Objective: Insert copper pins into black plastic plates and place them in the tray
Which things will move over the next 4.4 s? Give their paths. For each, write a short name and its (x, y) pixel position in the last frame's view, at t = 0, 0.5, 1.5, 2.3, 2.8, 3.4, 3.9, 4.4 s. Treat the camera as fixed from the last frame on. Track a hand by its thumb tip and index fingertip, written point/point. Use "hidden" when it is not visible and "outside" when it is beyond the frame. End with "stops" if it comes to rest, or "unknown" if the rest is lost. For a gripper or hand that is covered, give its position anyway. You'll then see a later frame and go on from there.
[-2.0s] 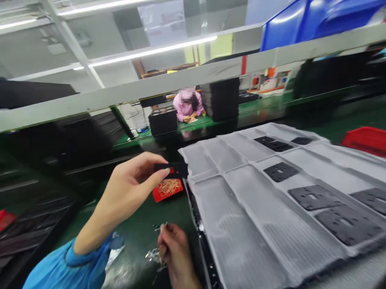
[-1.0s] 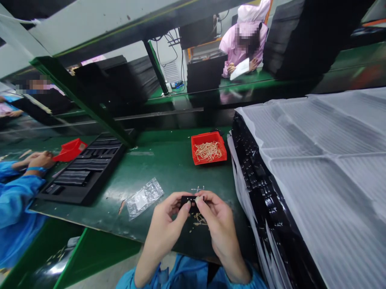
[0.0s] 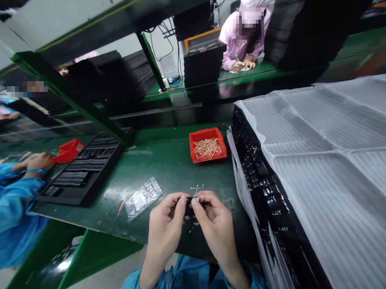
black plastic plate: (190, 205) (189, 204) (182, 208) (184, 212) (193, 221) (181, 270) (190, 259) (203, 262)
left hand: (186, 197)/(189, 199) (181, 196)/(184, 197) (182, 200)/(175, 199) (174, 199)/(180, 206) (181, 228)/(190, 235) outside/(183, 283) (185, 278)/(189, 270) (195, 279)/(202, 269)
right hand: (194, 200)/(194, 204) (199, 200)/(199, 194) (192, 210)/(192, 222) (196, 207)/(187, 204) (208, 216)/(200, 227) (206, 276)/(202, 276) (211, 245)/(198, 260) (223, 246)/(213, 262)

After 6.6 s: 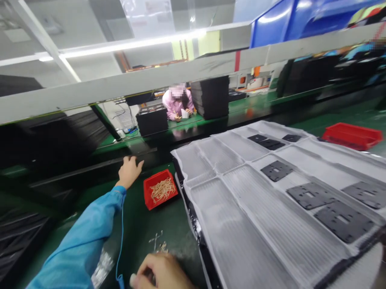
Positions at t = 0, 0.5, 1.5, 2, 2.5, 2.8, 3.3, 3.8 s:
bent copper pin: hidden hidden (138, 247) (143, 253) (146, 252) (147, 253) (144, 254) (121, 274)
left hand: (145, 163)/(140, 159) (154, 241)/(152, 239) (137, 246)/(139, 245) (142, 245)/(145, 241) (143, 250)/(147, 246) (145, 249)/(146, 239) (135, 257)/(139, 248) (100, 263)/(109, 266)
right hand: (132, 286)/(137, 285) outside outside (148, 261)/(146, 266) (150, 258)/(145, 264) (149, 259)/(145, 266) (150, 259)/(146, 268) (140, 280)/outside

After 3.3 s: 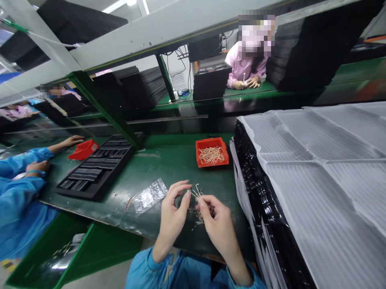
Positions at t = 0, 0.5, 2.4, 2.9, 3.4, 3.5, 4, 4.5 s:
black plastic plate: hidden hidden outside (280, 187) (181, 200) (193, 206) (197, 209) (197, 212)
bent copper pin: (195, 194) (180, 198) hidden hidden hidden hidden hidden hidden
left hand: (188, 193)/(191, 188) (166, 184)/(171, 189) outside unknown
right hand: (201, 200)/(195, 204) (194, 209)/(186, 214) unknown

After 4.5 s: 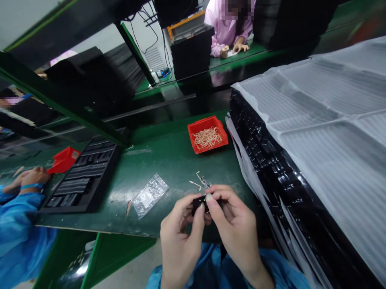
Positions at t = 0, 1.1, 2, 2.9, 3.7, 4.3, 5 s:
black plastic plate: (203, 204) (204, 207) (192, 215) (189, 225) (204, 235) (213, 269) (235, 259)
left hand: (201, 207)/(202, 199) (197, 203)/(203, 206) (182, 201)/(188, 208) (179, 204)/(183, 209) (190, 228)/(205, 228) outside (229, 270)/(241, 256)
right hand: (210, 198)/(209, 205) (215, 206)/(213, 209) (209, 215)/(208, 229) (205, 224)/(205, 237) (215, 222)/(209, 228) (245, 281)/(236, 260) (253, 250)/(247, 254)

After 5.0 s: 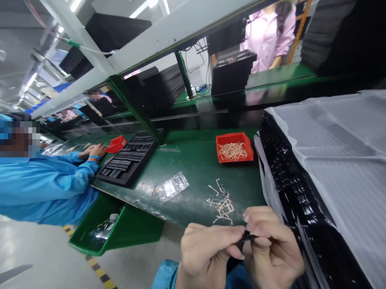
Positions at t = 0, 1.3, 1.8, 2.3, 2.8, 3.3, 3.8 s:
bent copper pin: hidden hidden hidden (207, 182) (197, 203) (202, 207) hidden
left hand: (236, 246)/(248, 239) (218, 121)/(214, 118) (214, 181)/(214, 178) (208, 182)/(203, 187) (205, 211)/(200, 207) (207, 212)/(204, 210) (209, 201)/(213, 202)
right hand: (259, 234)/(253, 241) (209, 195)/(207, 203) unknown

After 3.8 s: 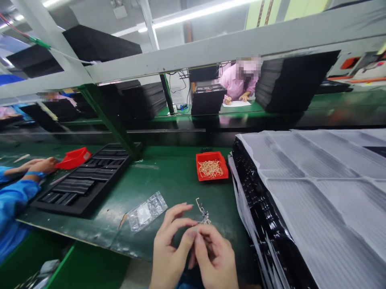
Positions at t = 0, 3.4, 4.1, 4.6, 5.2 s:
left hand: (192, 227)/(196, 227) (189, 220)/(195, 214) (190, 218)/(199, 212) (193, 221)/(201, 213) (189, 215)/(199, 220)
right hand: (194, 229)/(185, 236) (196, 214)/(201, 217) (199, 215)/(201, 217) (200, 214)/(203, 218) (202, 219)/(202, 223)

